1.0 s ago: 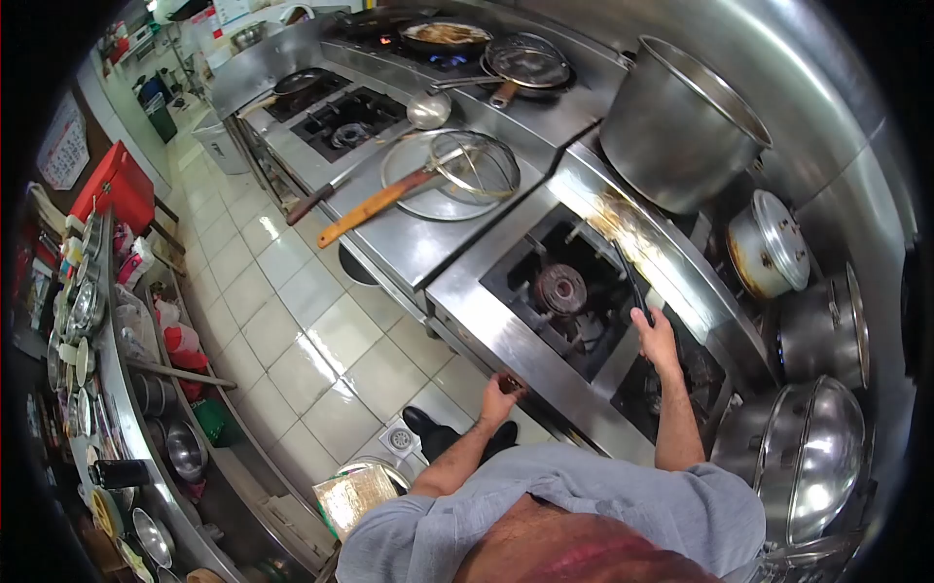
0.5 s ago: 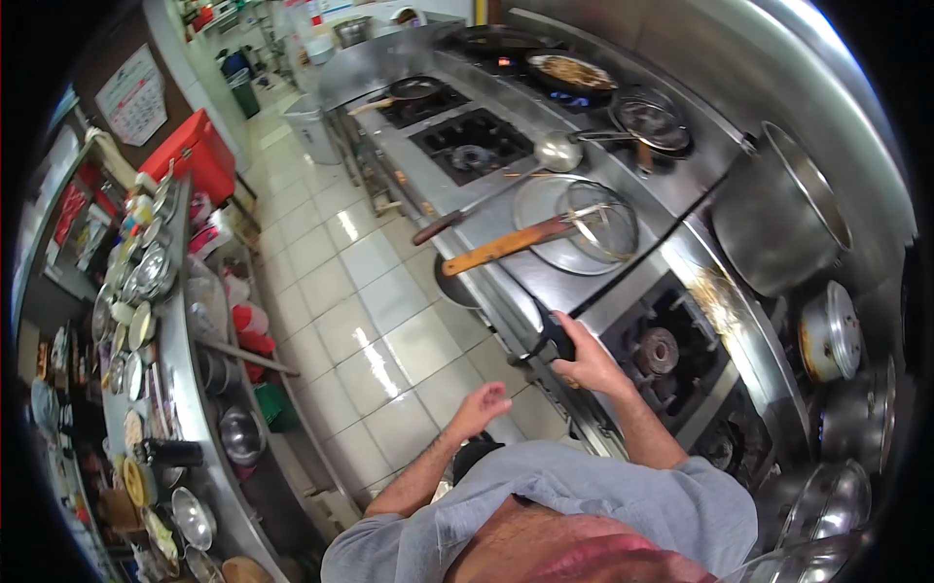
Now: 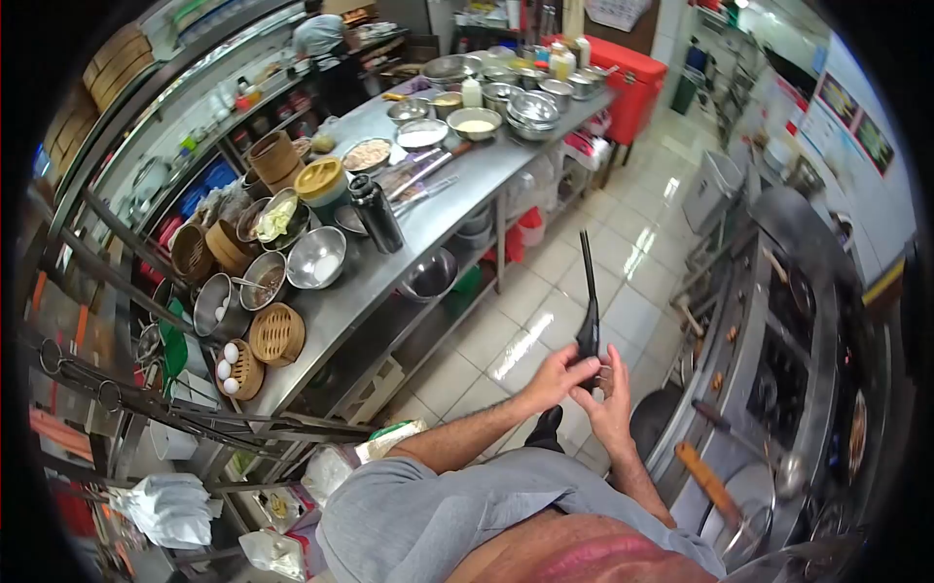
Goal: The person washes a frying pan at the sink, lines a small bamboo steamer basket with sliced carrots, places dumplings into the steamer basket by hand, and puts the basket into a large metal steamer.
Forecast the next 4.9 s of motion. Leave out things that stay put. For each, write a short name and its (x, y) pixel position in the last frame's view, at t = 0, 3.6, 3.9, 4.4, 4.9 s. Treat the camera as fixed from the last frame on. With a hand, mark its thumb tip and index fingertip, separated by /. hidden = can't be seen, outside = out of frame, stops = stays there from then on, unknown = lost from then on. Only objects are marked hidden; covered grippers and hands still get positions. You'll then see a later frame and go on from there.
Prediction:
black nonstick frying pan with olive-green exterior: hidden (793, 147) (787, 248) (778, 267) (774, 271)
left hand: (595, 362)/(597, 353) (739, 49)/(743, 44) (799, 176)/(799, 179) (767, 253)/(757, 258) (755, 254)/(752, 253)
right hand: (577, 388)/(611, 345) (806, 150)/(808, 153) (785, 244)/(787, 254) (772, 270)/(774, 283) (829, 256)/(837, 263)

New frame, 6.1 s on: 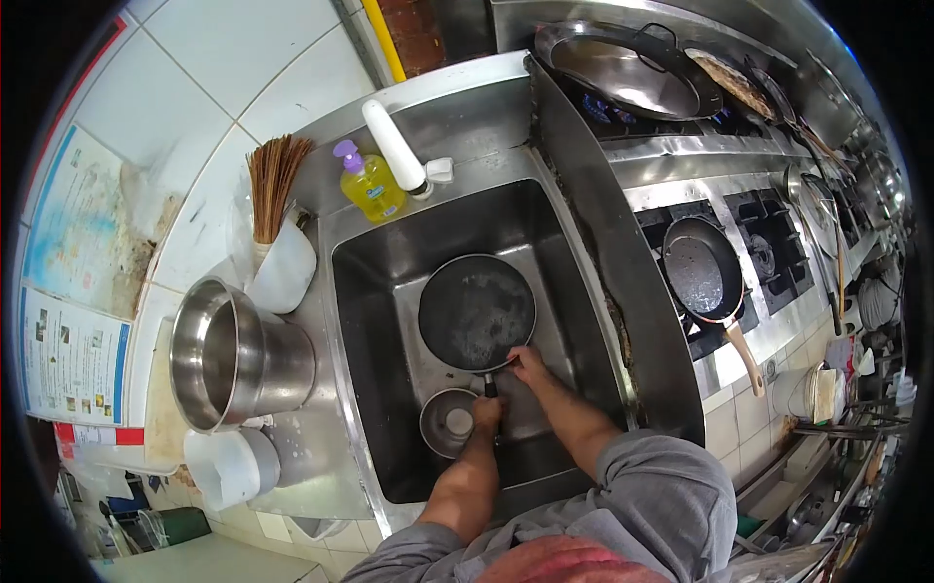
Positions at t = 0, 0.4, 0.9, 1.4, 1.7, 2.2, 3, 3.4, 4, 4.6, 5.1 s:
black nonstick frying pan with olive-green exterior: (477, 312) (474, 295) (495, 406) outside outside (797, 572) hidden hidden hidden hidden hidden
left hand: (502, 398)/(501, 403) (500, 399)/(493, 400) (516, 522)/(509, 519) outside outside outside (886, 443)/(886, 436) unknown
right hand: (509, 353)/(511, 349) (508, 341)/(508, 335) (540, 445)/(538, 438) outside outside outside/(774, 575) (891, 414)/(890, 409) (905, 351)/(904, 350) unknown

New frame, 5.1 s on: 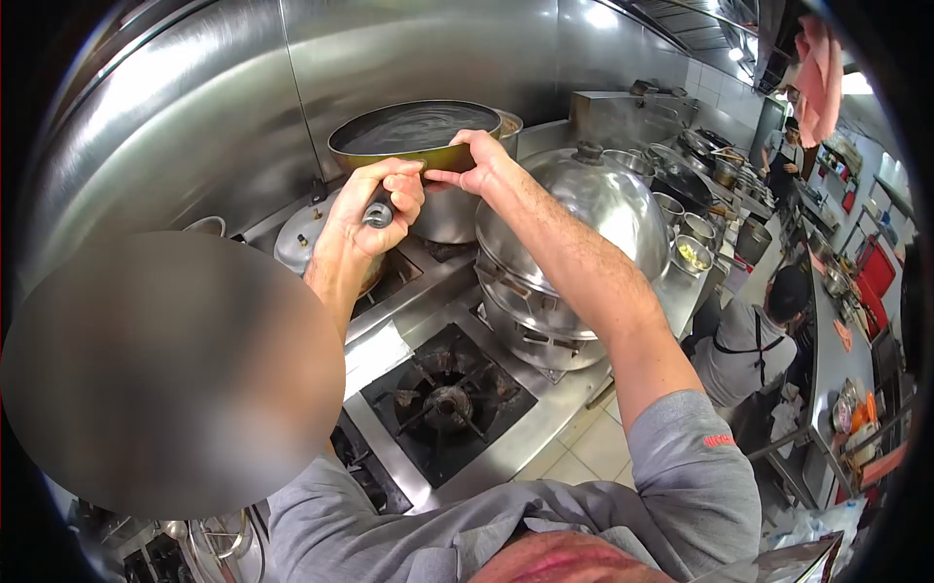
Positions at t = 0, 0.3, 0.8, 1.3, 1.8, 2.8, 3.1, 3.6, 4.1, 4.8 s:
black nonstick frying pan with olive-green exterior: (414, 137) (429, 116) (438, 111) (457, 116) (468, 119) (471, 118) (468, 120) (458, 117) (440, 76) (413, 105)
left hand: (410, 164)/(406, 168) (425, 129)/(422, 131) (437, 113)/(430, 118) (447, 102)/(445, 107) (451, 89)/(452, 94) (461, 75)/(468, 76) (462, 76)/(469, 77) (469, 84)/(468, 88) (466, 111)/(466, 108) (433, 96)/(434, 96)
right hand: (451, 137)/(448, 141) (455, 118)/(453, 123) (464, 109)/(459, 118) (640, 61)/(629, 78) (800, 206)/(783, 201) (757, 345)/(754, 348) (740, 362)/(738, 365) (722, 372)/(723, 378) (712, 372)/(714, 376) (690, 378)/(693, 376)

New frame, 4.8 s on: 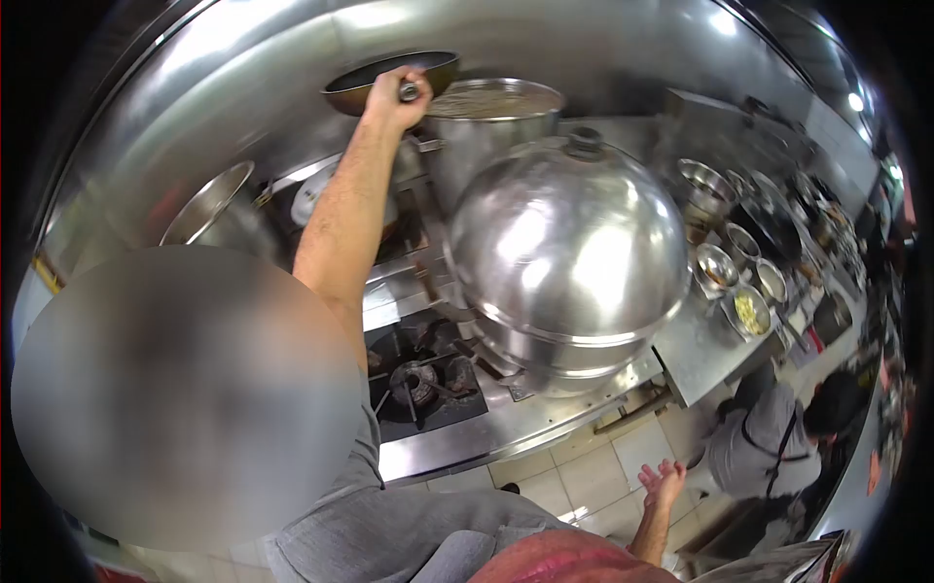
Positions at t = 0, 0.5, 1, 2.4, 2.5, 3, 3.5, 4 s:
black nonstick frying pan with olive-green exterior: (390, 80) (141, 254) hidden hidden (85, 512) (84, 463) (115, 447) (125, 450)
left hand: (413, 69)/(416, 69) (126, 262)/(126, 276) (87, 521)/(87, 517) unknown
right hand: (667, 463)/(677, 461) (485, 487)/(492, 475) (268, 523)/(274, 512) (116, 519)/(113, 510) (107, 507)/(104, 498) (84, 484)/(77, 475) (86, 473)/(80, 463) (87, 472)/(81, 463)

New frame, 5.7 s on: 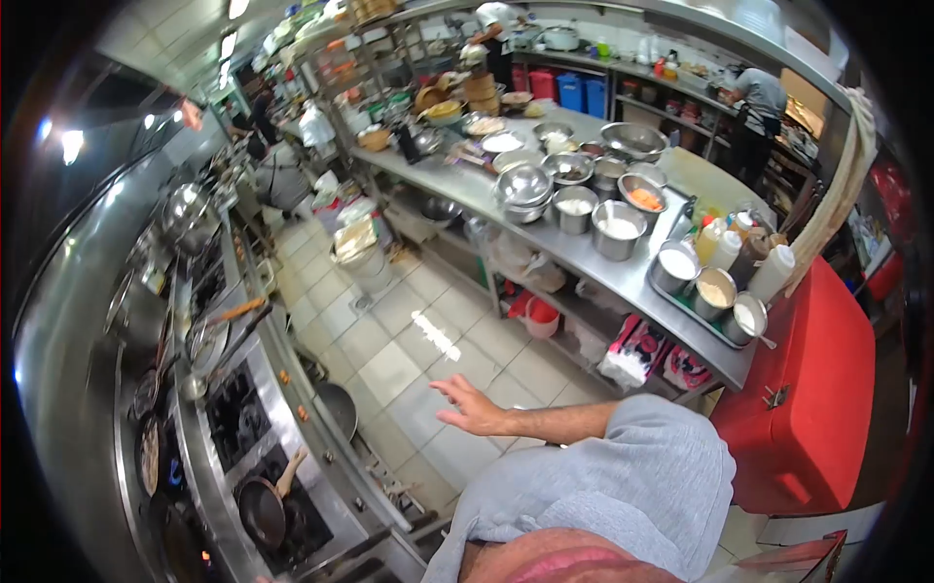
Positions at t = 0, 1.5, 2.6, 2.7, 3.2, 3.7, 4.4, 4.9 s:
left hand: outside (794, 423)/(796, 417) unknown
right hand: (442, 416)/(431, 386) (752, 515)/(767, 515) unknown

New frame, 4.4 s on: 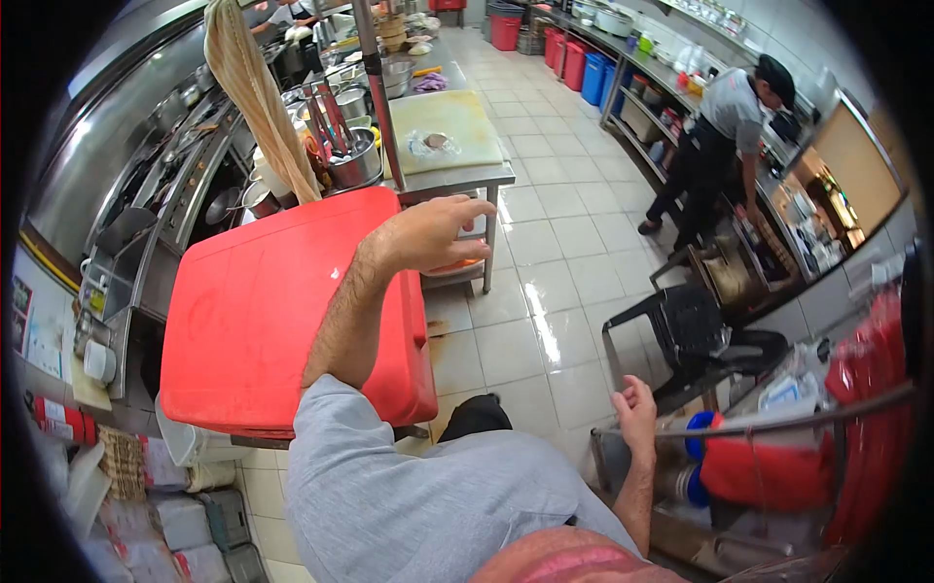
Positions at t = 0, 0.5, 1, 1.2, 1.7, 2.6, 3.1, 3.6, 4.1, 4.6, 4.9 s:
left hand: (487, 250)/(490, 213) (553, 118)/(549, 104) (531, 111)/(522, 107) (521, 97)/(512, 94) (482, 46)/(476, 44) (465, 29)/(460, 28) (440, 14)/(436, 13) unknown
right hand: (616, 396)/(625, 380) (633, 279)/(636, 272) (629, 164)/(629, 162) (598, 116)/(594, 112) (562, 115)/(564, 119) (481, 8)/(479, 5) outside unknown

